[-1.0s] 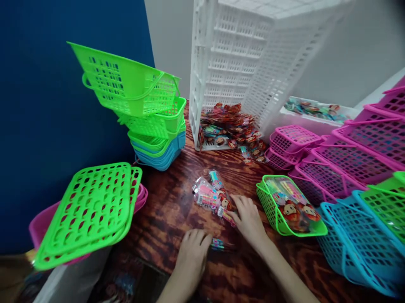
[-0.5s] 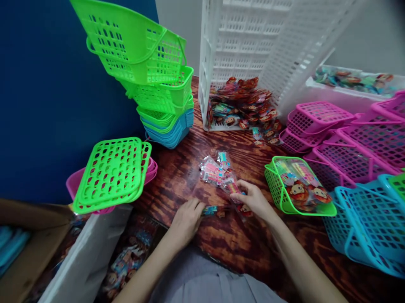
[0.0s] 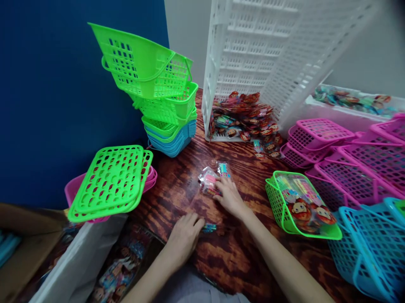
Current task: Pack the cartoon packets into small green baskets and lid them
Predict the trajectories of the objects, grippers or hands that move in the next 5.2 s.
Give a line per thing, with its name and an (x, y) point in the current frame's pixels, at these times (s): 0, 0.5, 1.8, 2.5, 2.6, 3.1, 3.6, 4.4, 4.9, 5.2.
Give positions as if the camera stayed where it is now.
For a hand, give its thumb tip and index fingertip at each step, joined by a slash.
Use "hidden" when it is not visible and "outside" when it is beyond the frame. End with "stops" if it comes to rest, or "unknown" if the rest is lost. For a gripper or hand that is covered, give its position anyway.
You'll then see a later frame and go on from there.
green cartoon boy packet: (210, 227) (210, 227) (210, 227) (204, 234) (203, 232) (201, 228) (201, 228) (208, 233) stops
pink and orange cartoon packet: (213, 187) (212, 185) (208, 213) (204, 220) (203, 219) (202, 217) (201, 217) (211, 225) stops
pink cartoon girl packet: (208, 178) (208, 178) (208, 178) (208, 178) (208, 178) (208, 178) (208, 178) (208, 178) (211, 192) (215, 198)
left hand: (196, 230)/(204, 225) (197, 229)/(204, 225) (193, 236)/(203, 227) (191, 236)/(196, 219) (191, 235)/(194, 214) (194, 232)/(193, 208) (194, 234)/(194, 210) (199, 227)/(208, 221) (195, 231)/(208, 221) (194, 231)/(207, 222)
right hand: (215, 194)/(213, 190) (213, 192)/(215, 188) (225, 215)/(214, 198) (220, 227)/(211, 214) (219, 227)/(210, 213) (217, 226)/(209, 214) (217, 228)/(207, 215) (215, 203)/(213, 205) (213, 194)/(213, 192) (219, 196)/(218, 193)

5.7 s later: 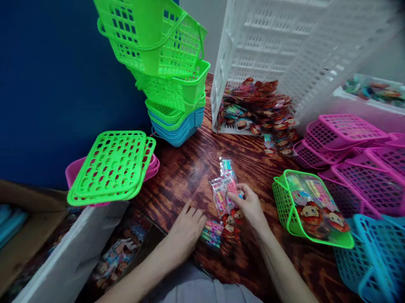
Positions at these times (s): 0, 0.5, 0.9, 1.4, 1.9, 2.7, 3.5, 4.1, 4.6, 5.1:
green cartoon boy packet: (212, 237) (212, 237) (212, 237) (212, 237) (209, 252) (230, 248) (342, 256) (396, 278) (378, 195) (365, 204)
pink and orange cartoon packet: (216, 227) (216, 227) (216, 227) (216, 227) (210, 240) (234, 239) (387, 289) outside outside outside
pink cartoon girl packet: (224, 198) (215, 196) (215, 199) (209, 207) (208, 222) (225, 227) (316, 255) (370, 298) (387, 215) (396, 236)
left hand: (199, 230)/(204, 223) (200, 234)/(208, 227) (199, 234)/(209, 226) (199, 234)/(209, 227) (194, 237)/(206, 230) (200, 228)/(216, 212) (290, 255)/(276, 232) (321, 251)/(314, 241) (347, 194)/(339, 193) (356, 216)/(324, 189)
right hand: (228, 192)/(229, 190) (222, 209)/(220, 205) (220, 220)/(213, 205) (212, 211)/(210, 207) (219, 229)/(216, 197) (217, 226)/(214, 218) (336, 255)/(346, 227) (317, 265)/(294, 224) outside/(373, 198) (366, 203)/(347, 195)

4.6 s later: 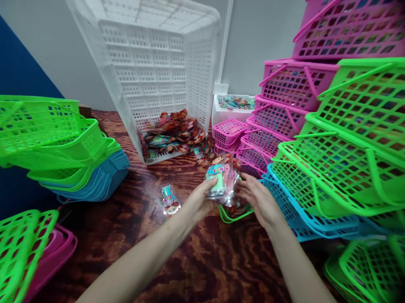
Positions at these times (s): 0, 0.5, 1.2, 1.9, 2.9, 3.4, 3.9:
small green basket: (234, 200) (234, 200) (234, 200) (229, 195) (219, 216) (221, 219) (221, 219)
green cartoon boy packet: (219, 178) (229, 183) (227, 191) (225, 191) (213, 209) stops
pink and orange cartoon packet: (228, 185) (243, 193) hidden hidden (224, 220) stops
pink cartoon girl packet: (232, 187) (248, 195) hidden hidden (230, 209) stops
left hand: (220, 181)/(222, 181) (238, 191)/(225, 179) (231, 196)/(222, 184) (215, 198)/(221, 193) (213, 218)/(217, 196) (213, 215)/(215, 200) (212, 209)/(210, 196)
right hand: (245, 177)/(239, 174) (238, 179)/(234, 177) (229, 187)/(229, 174) (220, 186)/(221, 172) (233, 211)/(233, 193) (226, 210)/(223, 194) (223, 218)/(219, 201)

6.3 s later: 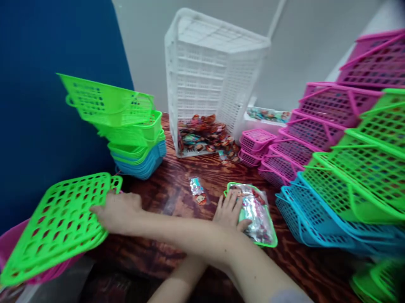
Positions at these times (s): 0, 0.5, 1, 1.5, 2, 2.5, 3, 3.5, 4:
green perforated lid: (60, 221) (178, 206) (269, 195) (259, 212) (255, 212) (257, 211) (256, 213) stops
left hand: (248, 222)/(242, 198) (245, 215)/(242, 204) (244, 215)/(244, 200) (238, 208)/(241, 198) (233, 191)/(236, 189) (240, 194)/(237, 190) (236, 198)/(235, 186) (236, 198)/(237, 186) (235, 198)/(234, 200)

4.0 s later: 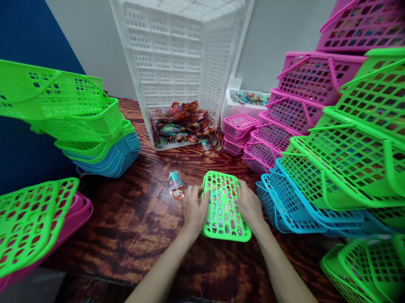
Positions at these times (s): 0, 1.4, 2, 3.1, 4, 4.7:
left hand: (207, 192)/(206, 194) (207, 193)/(203, 191) (200, 200)/(203, 198) (207, 230)/(208, 224) (206, 207)/(203, 209) (209, 202)/(213, 197)
right hand: (240, 188)/(237, 181) (223, 183)/(225, 175) (227, 182)/(226, 174) (226, 183)/(227, 175) (227, 184)/(227, 175) (224, 182)/(225, 175)

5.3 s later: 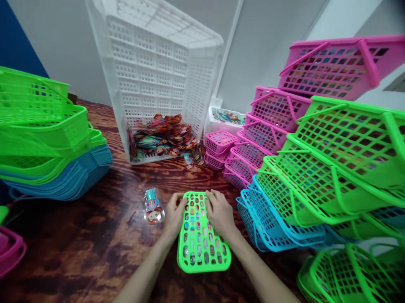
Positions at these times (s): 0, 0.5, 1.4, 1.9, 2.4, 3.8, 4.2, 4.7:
small green basket: (202, 234) (202, 232) (204, 238) (203, 253) (204, 265) (215, 257) (209, 281) (206, 285)
green perforated lid: (202, 231) (203, 230) (204, 237) (204, 250) (204, 260) (214, 255) (209, 275) (206, 281)
left hand: (185, 199)/(186, 198) (193, 194)/(195, 195) (205, 191)/(203, 196) (191, 206)/(187, 211) (192, 206)/(189, 216) (203, 225)/(201, 230) (204, 227)/(200, 234) (193, 235)/(192, 238)
right hand: (208, 199)/(205, 192) (215, 197)/(208, 190) (210, 188)/(211, 198) (222, 232)/(222, 227) (230, 233)/(234, 246) (218, 232)/(220, 238) (219, 229)/(220, 235) (243, 258)/(241, 266)

